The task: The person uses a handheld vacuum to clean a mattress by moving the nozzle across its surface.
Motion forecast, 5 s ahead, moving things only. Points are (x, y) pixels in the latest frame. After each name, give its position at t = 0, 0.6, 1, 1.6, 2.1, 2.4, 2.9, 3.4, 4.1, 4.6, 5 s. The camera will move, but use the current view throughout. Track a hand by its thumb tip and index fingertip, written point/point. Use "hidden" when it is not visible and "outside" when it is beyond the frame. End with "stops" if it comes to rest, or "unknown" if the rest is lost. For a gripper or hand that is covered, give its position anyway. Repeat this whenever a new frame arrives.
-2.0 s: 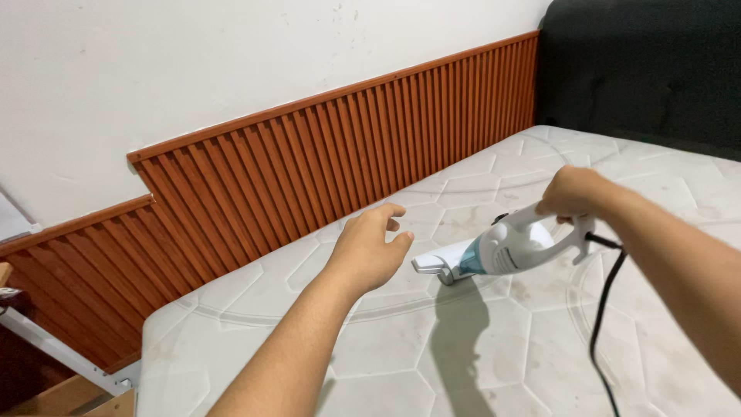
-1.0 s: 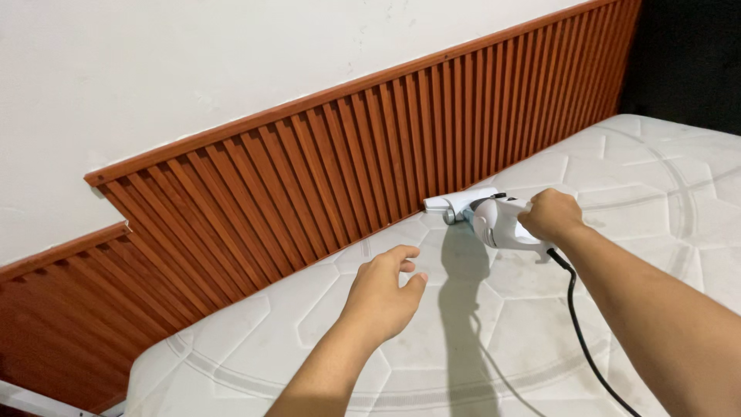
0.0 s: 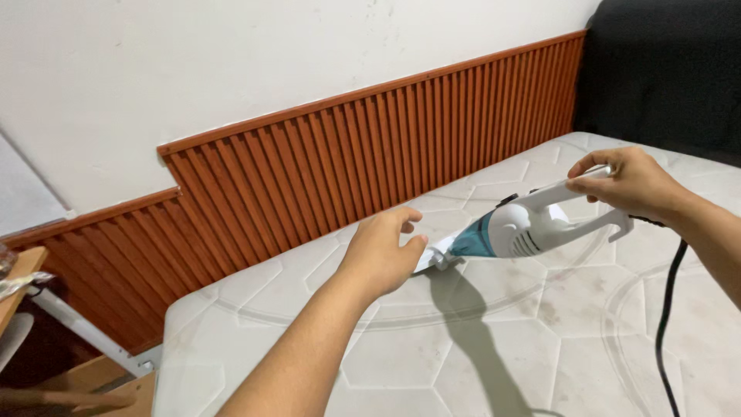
white and teal handheld vacuum: (518, 229) (445, 250) (392, 247) (428, 265) (457, 278) (417, 260) (387, 245) (419, 258) (421, 261) (385, 247) (404, 247)
left hand: (423, 240)/(415, 218) (367, 247)/(364, 230) (338, 254)/(336, 240) (368, 252)/(362, 235) (380, 265)/(375, 244) (360, 258)/(356, 239) (333, 259)/(332, 247) (343, 258)/(339, 240) (350, 258)/(347, 242) (335, 272)/(333, 259) (338, 266)/(337, 254)
right hand: (573, 190)/(573, 183) (490, 236)/(491, 218) (418, 264)/(429, 237) (473, 243)/(474, 241) (504, 240)/(503, 235) (442, 225)/(444, 217) (412, 233)/(418, 223) (457, 237)/(457, 225) (460, 235)/(459, 224) (414, 237)/(418, 222) (437, 236)/(442, 221)

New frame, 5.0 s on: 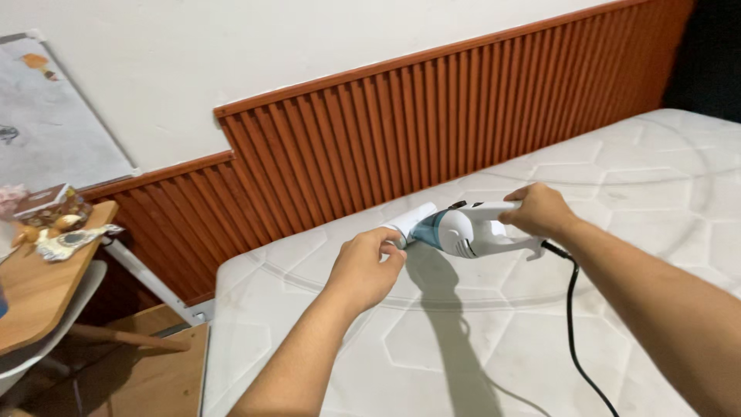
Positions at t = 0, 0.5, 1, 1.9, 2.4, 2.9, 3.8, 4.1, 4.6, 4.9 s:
white and teal handheld vacuum: (462, 231) (590, 270) (542, 255) (489, 235) (606, 271) (556, 237) (531, 203) (554, 231) (615, 283) (596, 271)
left hand: (401, 254)/(398, 239) (478, 254)/(474, 233) (448, 250)/(446, 231) (407, 266)/(405, 248) (483, 268)/(479, 242) (498, 248)/(493, 230) (480, 217)/(475, 202) (469, 240)/(466, 220) (499, 279)/(492, 248) (504, 278)/(497, 251)
right hand: (503, 220)/(508, 203) (679, 229)/(686, 220) (603, 215)/(608, 207) (527, 230)/(539, 216) (694, 251)/(706, 246) (603, 225)/(614, 211) (565, 203)/(576, 192) (603, 224)/(612, 211) (697, 252)/(699, 245) (672, 254)/(674, 237)

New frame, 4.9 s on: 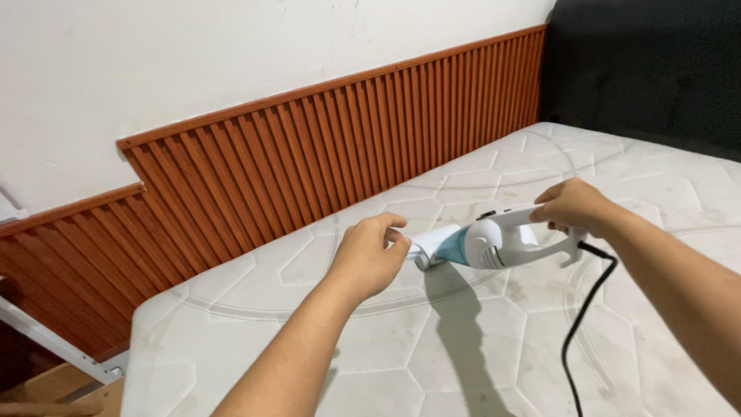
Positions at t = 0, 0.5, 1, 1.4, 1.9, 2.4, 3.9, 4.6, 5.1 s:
white and teal handheld vacuum: (490, 242) (454, 204) (445, 228) (433, 205) (423, 173) (460, 166) (480, 202) (516, 240) (471, 222)
left hand: (406, 241)/(402, 223) (419, 205)/(416, 195) (375, 163)/(374, 157) (414, 150)/(414, 145) (410, 141)/(408, 140) (460, 117)/(453, 119) (426, 139)/(427, 142) (428, 146)/(430, 147) (426, 143)/(424, 146)
right hand: (536, 220)/(538, 208) (479, 200)/(489, 190) (466, 216)/(474, 212) (434, 208)/(451, 188) (421, 163)/(424, 161) (463, 145)/(463, 154) (497, 200)/(516, 209) (535, 231)/(559, 242) (491, 232)/(509, 240)

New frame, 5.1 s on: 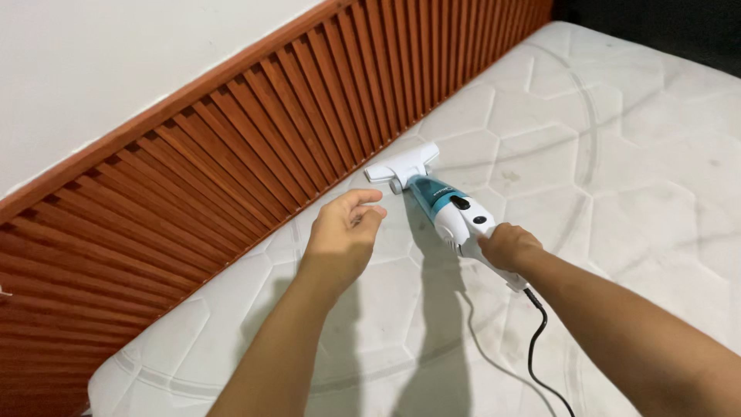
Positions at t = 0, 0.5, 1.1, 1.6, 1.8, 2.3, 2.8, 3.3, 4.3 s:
white and teal handheld vacuum: (459, 220) (445, 197) (499, 290) (487, 277) (478, 253) (426, 217) (506, 273) (523, 341) (438, 212)
left hand: (376, 213)/(378, 199) (363, 204)/(366, 188) (316, 223)/(330, 204) (302, 218)/(316, 204) (298, 214)/(311, 198) (332, 259)/(335, 241) (351, 280)/(357, 261) (367, 303)/(377, 279) (338, 201)/(348, 187)
right hand: (480, 237)/(503, 243) (471, 211)/(485, 213) (551, 324)/(564, 327) (541, 315)/(545, 307) (538, 278)/(537, 264) (465, 240)/(469, 236) (590, 296)/(583, 280) (571, 374)/(616, 385) (456, 217)/(472, 221)

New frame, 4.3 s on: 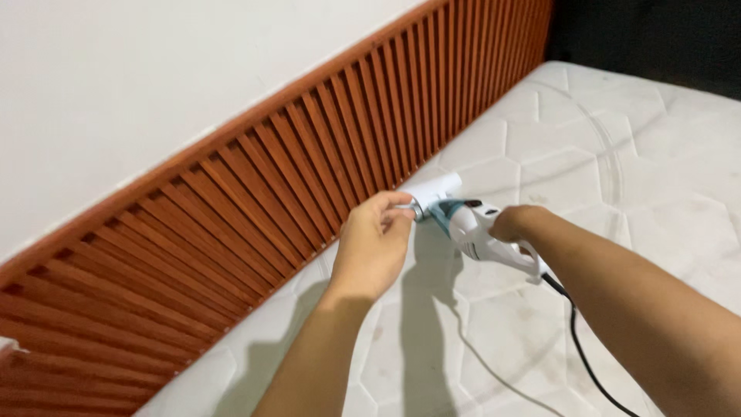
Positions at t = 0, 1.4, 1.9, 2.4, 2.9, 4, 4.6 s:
white and teal handheld vacuum: (471, 228) (528, 280) (598, 357) (665, 378) (580, 254) (644, 322) (632, 358)
left hand: (406, 209)/(410, 196) (453, 319)/(455, 294) (473, 393)/(477, 356) (492, 355)/(496, 323) (513, 311)/(516, 284) (518, 321)/(519, 297) (511, 328)/(516, 303)
right hand: (491, 232)/(506, 235) (558, 286)/(578, 288) (654, 378)/(692, 388) (722, 403)/outside (609, 273)/(624, 281) (701, 350)/(735, 354) (680, 378)/(713, 401)

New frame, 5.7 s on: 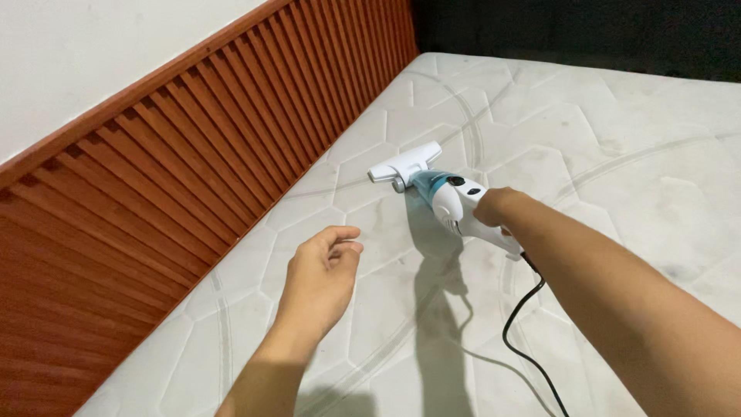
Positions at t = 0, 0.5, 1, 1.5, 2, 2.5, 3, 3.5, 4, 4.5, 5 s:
white and teal handheld vacuum: (455, 203) (511, 245) (560, 310) (524, 275) (445, 181) (451, 168) (508, 222) (548, 317) (542, 270) (492, 187) (496, 174)
left hand: (354, 251)/(357, 236) (396, 294)/(397, 275) (436, 325)/(435, 298) (399, 278)/(400, 259) (377, 236)/(378, 223) (371, 231)/(373, 218) (407, 250)/(413, 235) (432, 321)/(435, 295) (457, 264)/(460, 247) (435, 192)/(439, 184) (452, 177)/(453, 170)
right hand: (480, 214)/(491, 218) (544, 257)/(559, 260) (628, 344)/(637, 337) (583, 285)/(573, 264) (471, 196)/(471, 192) (481, 176)/(482, 170) (550, 228)/(550, 226) (604, 318)/(607, 321) (585, 256)/(590, 264) (500, 162)/(505, 168) (529, 190)/(529, 178)

